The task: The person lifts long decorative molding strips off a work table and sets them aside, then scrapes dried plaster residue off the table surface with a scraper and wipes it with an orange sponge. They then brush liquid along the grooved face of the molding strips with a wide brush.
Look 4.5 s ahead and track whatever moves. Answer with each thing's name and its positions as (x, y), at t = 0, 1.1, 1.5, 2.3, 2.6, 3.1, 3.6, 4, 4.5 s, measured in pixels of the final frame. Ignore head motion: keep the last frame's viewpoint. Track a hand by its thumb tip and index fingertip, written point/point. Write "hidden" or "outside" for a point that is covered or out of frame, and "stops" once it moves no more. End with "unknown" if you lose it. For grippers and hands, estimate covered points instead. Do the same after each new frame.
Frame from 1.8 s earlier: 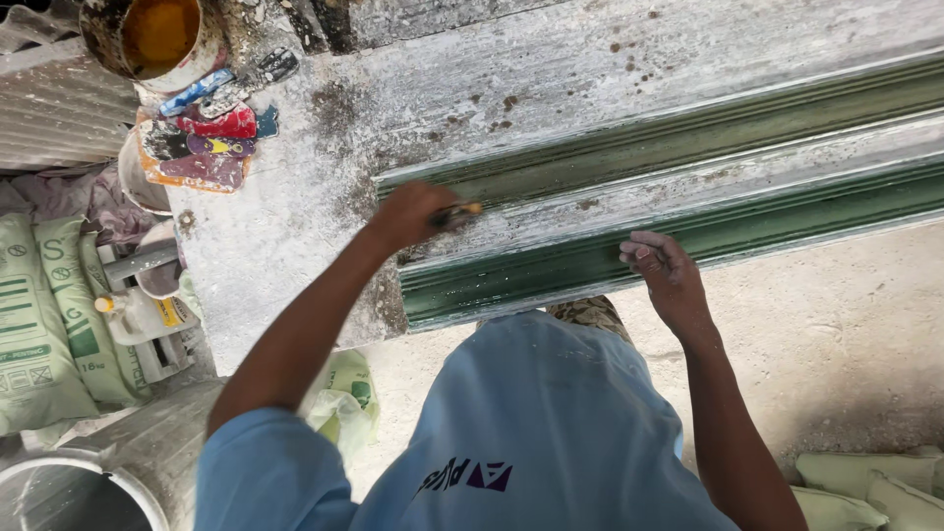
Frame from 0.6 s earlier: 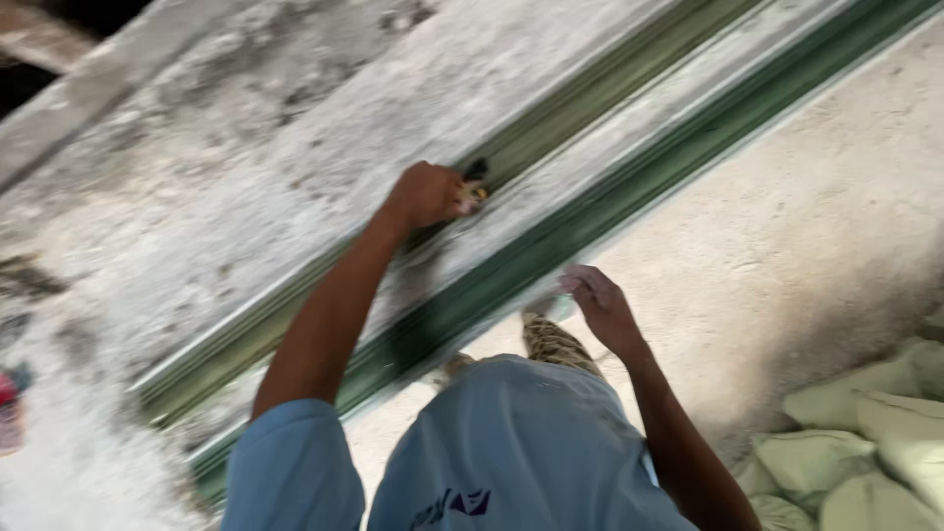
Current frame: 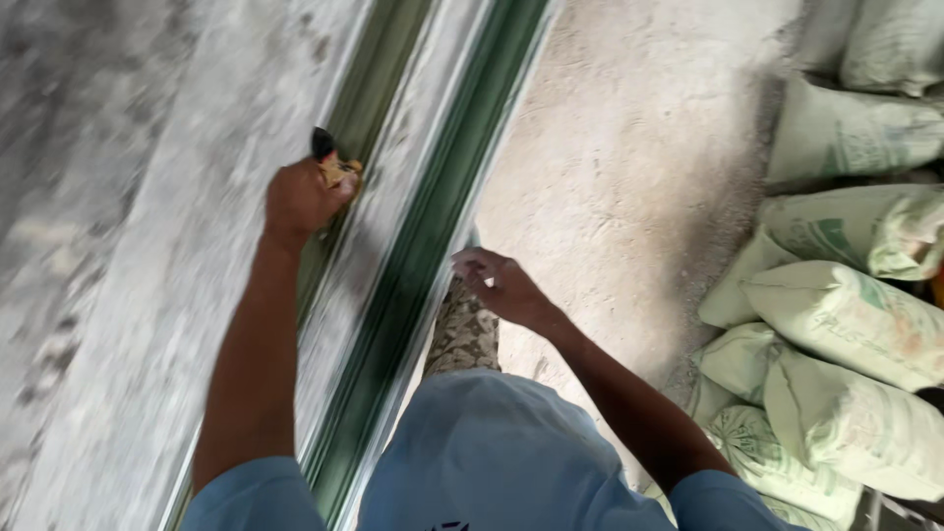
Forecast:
wide brush with black and yellow handle: (333, 164) outside outside outside outside (351, 39) (250, 295) (201, 468) outside
left hand: (356, 179)/(321, 182) outside outside outside outside (356, 42)/(337, 19) (252, 303)/(227, 292) (202, 471)/(167, 465) outside
right hand: (465, 266)/(456, 257) outside outside outside outside outside (361, 241)/(350, 233) (277, 407)/(269, 398) outside

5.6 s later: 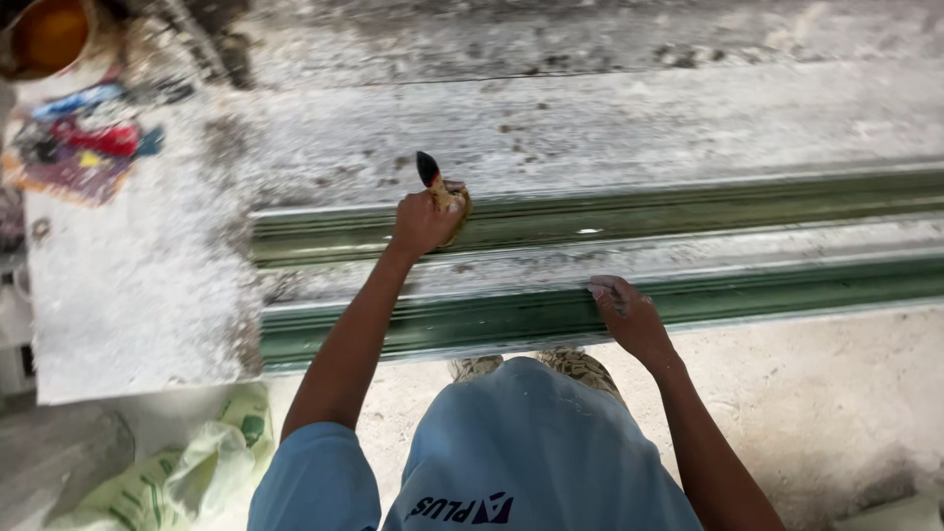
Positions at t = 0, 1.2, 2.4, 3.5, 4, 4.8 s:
wide brush with black and yellow handle: (438, 189) (911, 162) outside (831, 185) (644, 186) (324, 212)
left hand: (461, 198)/(448, 204) (928, 172)/(906, 170) outside (851, 180)/(827, 184) (657, 187)/(636, 193) (347, 205)/(324, 224)
right hand: (598, 294)/(596, 283) outside/(936, 318) outside (912, 240)/(887, 237) (733, 251)/(716, 247) (554, 278)/(548, 273)

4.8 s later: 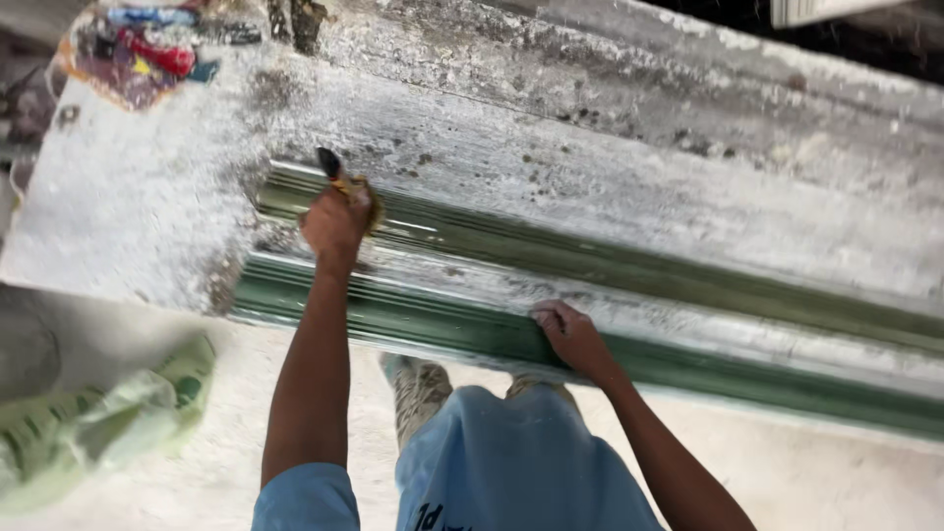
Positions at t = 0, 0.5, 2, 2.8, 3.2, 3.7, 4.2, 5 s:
wide brush with black and yellow handle: (342, 181) (264, 178) (503, 312) (763, 355) (881, 394) outside outside outside
left hand: (365, 182)/(337, 194) (290, 177)/(271, 183) (516, 326)/(498, 321) (771, 373)/(748, 367) (890, 405)/(868, 401) outside outside outside
right hand: (542, 312)/(537, 307) (523, 370)/(526, 361) (560, 413)/(561, 403) (775, 506)/(768, 494) (850, 526)/(840, 516) outside outside outside

